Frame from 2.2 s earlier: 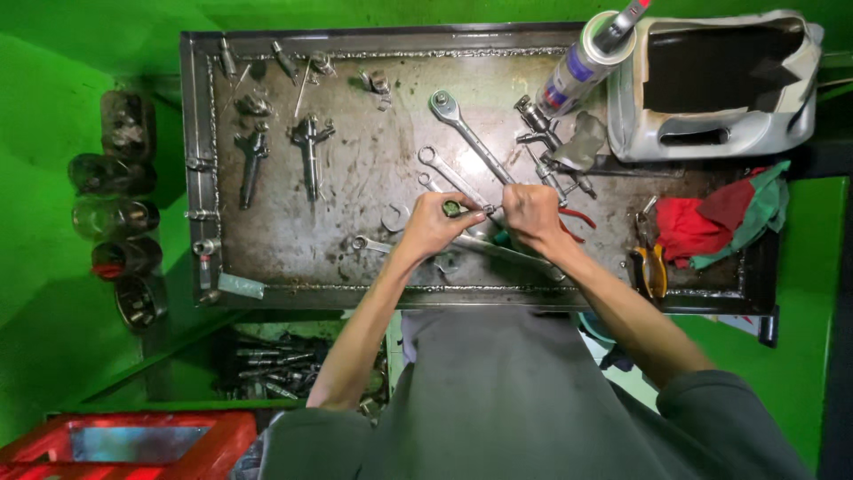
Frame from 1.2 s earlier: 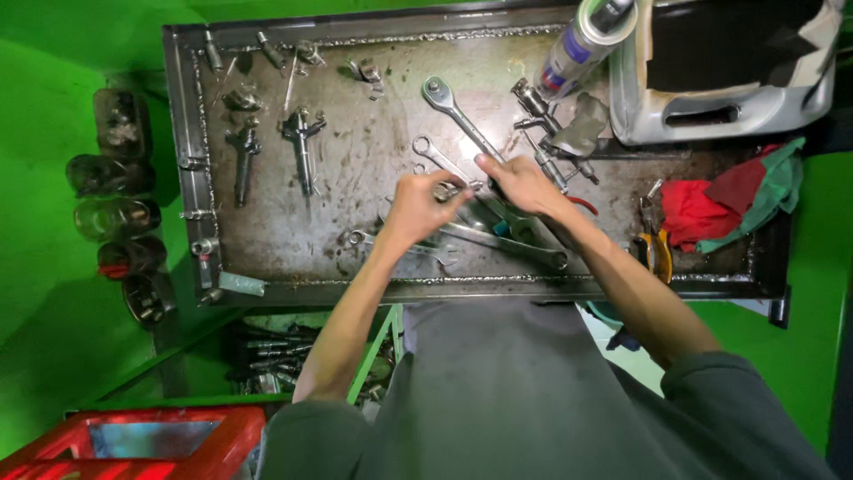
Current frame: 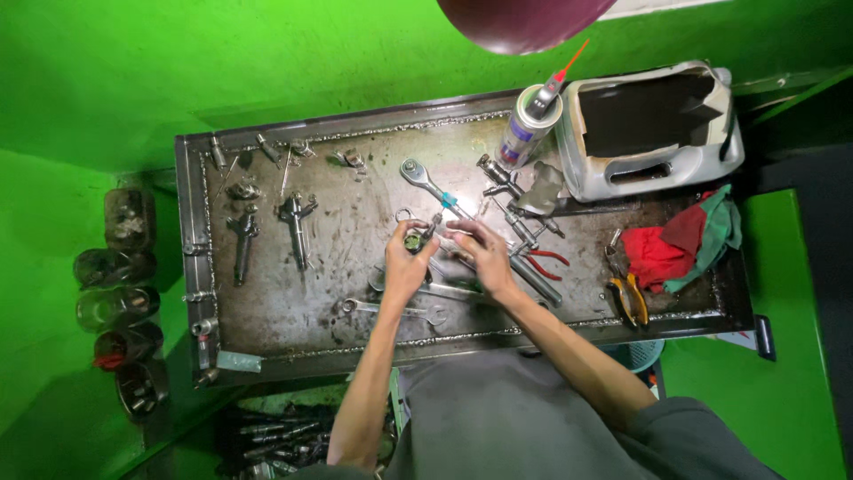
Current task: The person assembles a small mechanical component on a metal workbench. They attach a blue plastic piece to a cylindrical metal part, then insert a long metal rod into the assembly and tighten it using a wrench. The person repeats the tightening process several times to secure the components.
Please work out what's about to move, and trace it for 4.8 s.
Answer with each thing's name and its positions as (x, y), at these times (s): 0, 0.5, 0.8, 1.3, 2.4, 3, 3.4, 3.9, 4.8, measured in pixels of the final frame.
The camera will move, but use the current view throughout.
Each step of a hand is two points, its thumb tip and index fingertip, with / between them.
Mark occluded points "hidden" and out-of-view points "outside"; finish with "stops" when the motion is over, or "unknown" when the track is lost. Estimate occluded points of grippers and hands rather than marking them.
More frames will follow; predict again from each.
dark metal fuel injector: (417, 243) (413, 252) (418, 253) (395, 258) (379, 271) (390, 267) (387, 269) (402, 280) (422, 303)
metal rod tool with blue knob: (445, 204) (441, 210) (455, 220) (395, 200) (410, 214) (422, 208) (419, 210) (438, 220) (453, 281)
small silver combination wrench: (421, 265) (421, 265) (421, 265) (421, 265) (456, 251) (487, 190) (454, 251) (443, 266) (455, 276)
left hand: (435, 240)/(426, 222) (433, 244)/(423, 231) (443, 252)/(433, 238) (406, 258)/(391, 229) (390, 245)/(385, 262) (400, 245)/(398, 239) (401, 242)/(392, 260) (411, 245)/(405, 269) (418, 326)/(438, 284)
right hand: (449, 237)/(446, 223) (436, 243)/(433, 235) (440, 233)/(439, 231) (462, 249)/(467, 248) (473, 259)/(469, 253) (548, 133)/(516, 153) (462, 245)/(455, 253) (449, 252)/(438, 241) (480, 288)/(480, 286)

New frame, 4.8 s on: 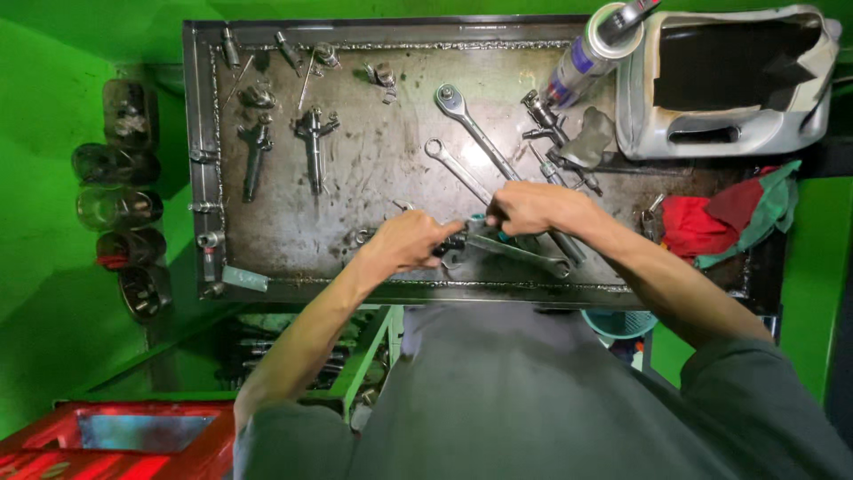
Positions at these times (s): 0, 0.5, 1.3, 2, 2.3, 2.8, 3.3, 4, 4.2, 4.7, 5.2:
dark metal fuel injector: (441, 241) (419, 205) (396, 186) (418, 208) (443, 223) (407, 187) (402, 193) (419, 213) (424, 213) (449, 255) (417, 204)
metal rod tool with blue knob: (477, 223) (490, 166) (443, 146) (460, 142) (474, 208) (471, 142) (443, 155) (462, 153) (468, 159) (504, 272) (450, 173)
small silver combination wrench: (494, 216) (466, 202) (480, 199) (478, 189) (484, 206) (463, 191) (472, 200) (481, 197) (483, 199) (502, 230) (496, 209)
left hand: (434, 264)/(461, 223) (456, 199)/(453, 186) (421, 181)/(412, 186) (431, 179)/(438, 181) (436, 242)/(445, 212) (437, 182)/(430, 172) (422, 187)/(415, 190) (436, 187)/(427, 206) (446, 191)/(440, 201) (468, 276)/(471, 257) (433, 208)/(429, 193)
right hand: (505, 234)/(505, 232) (473, 193)/(441, 229) (476, 204)/(469, 196) (462, 188)/(460, 183) (480, 228)/(487, 216) (452, 203)/(449, 214) (477, 214)/(468, 206) (471, 204)/(463, 187) (471, 204)/(469, 191) (500, 243)/(500, 243) (492, 226)/(487, 222)

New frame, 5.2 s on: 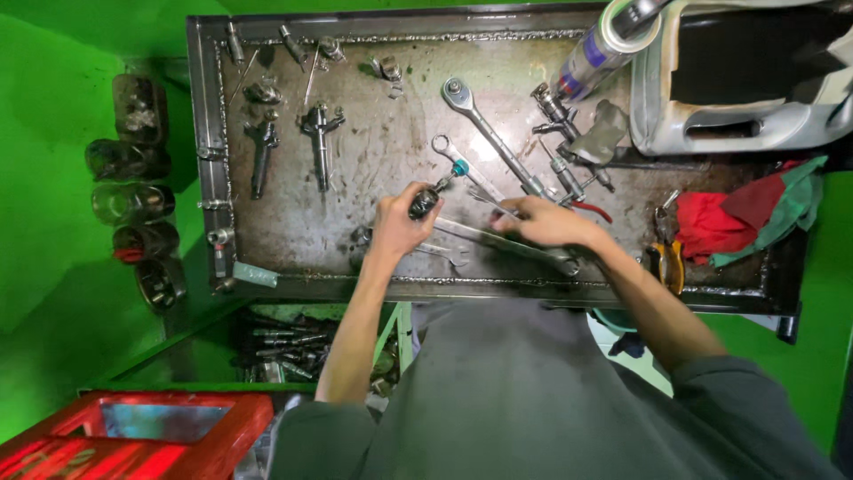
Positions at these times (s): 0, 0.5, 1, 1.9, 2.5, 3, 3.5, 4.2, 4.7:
dark metal fuel injector: (424, 203) (435, 210) stops
metal rod tool with blue knob: (457, 171) (499, 192) (496, 197) (496, 199) (495, 193) (492, 208) (501, 198) (501, 200) (497, 205)
small silver combination wrench: (504, 209) (484, 214) stops
left hand: (440, 206)/(436, 192) (465, 219)/(457, 219) (466, 218)/(460, 211) (466, 218)/(459, 215) (458, 217)/(455, 209) (462, 222)/(457, 216) stops
right hand: (500, 225)/(495, 220) (486, 193)/(483, 189) (500, 185)/(514, 211) (503, 192)/(511, 216) (490, 204)/(490, 185) (499, 199)/(518, 222) (494, 205)/(498, 206) (496, 207)/(492, 204) (495, 204)/(505, 216)

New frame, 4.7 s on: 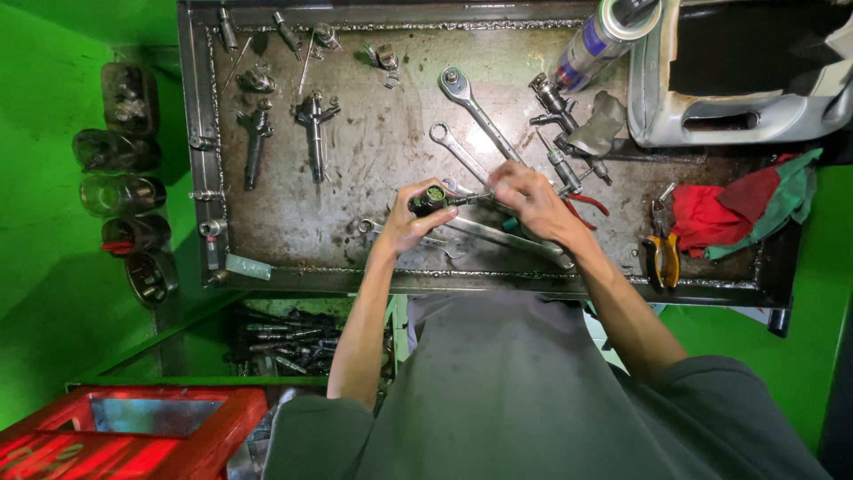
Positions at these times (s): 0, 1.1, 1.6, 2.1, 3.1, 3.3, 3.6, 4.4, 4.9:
right hand: (493, 194)/(503, 206) (500, 180)/(504, 207) (499, 188)/(505, 205) (493, 193)/(502, 200) (500, 178)/(519, 218) (506, 182)/(520, 210) (504, 185)/(528, 212) (497, 195)/(502, 198) (495, 207)/(504, 193)

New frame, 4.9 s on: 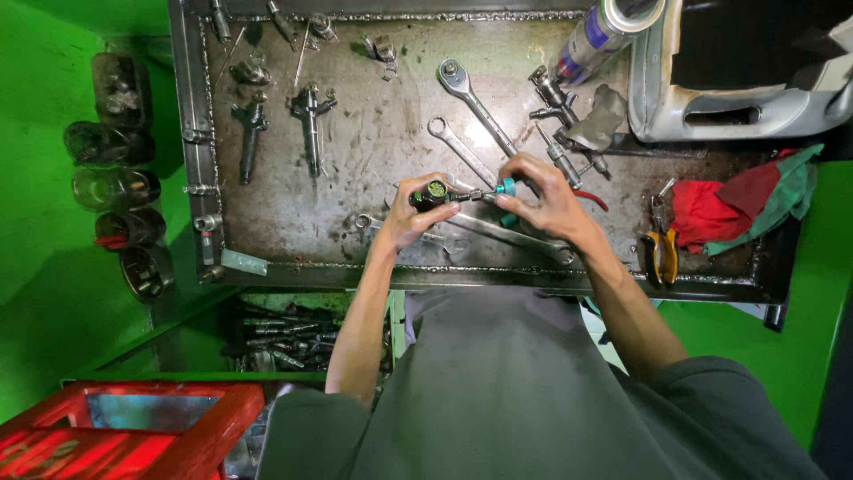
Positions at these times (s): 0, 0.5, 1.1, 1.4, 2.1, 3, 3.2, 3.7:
right hand: (493, 200)/(502, 185) (500, 185)/(504, 197) (499, 189)/(494, 183) (501, 184)/(503, 197) (497, 192)/(511, 202) (508, 181)/(530, 210) (492, 204)/(495, 184) (504, 188)/(498, 191)

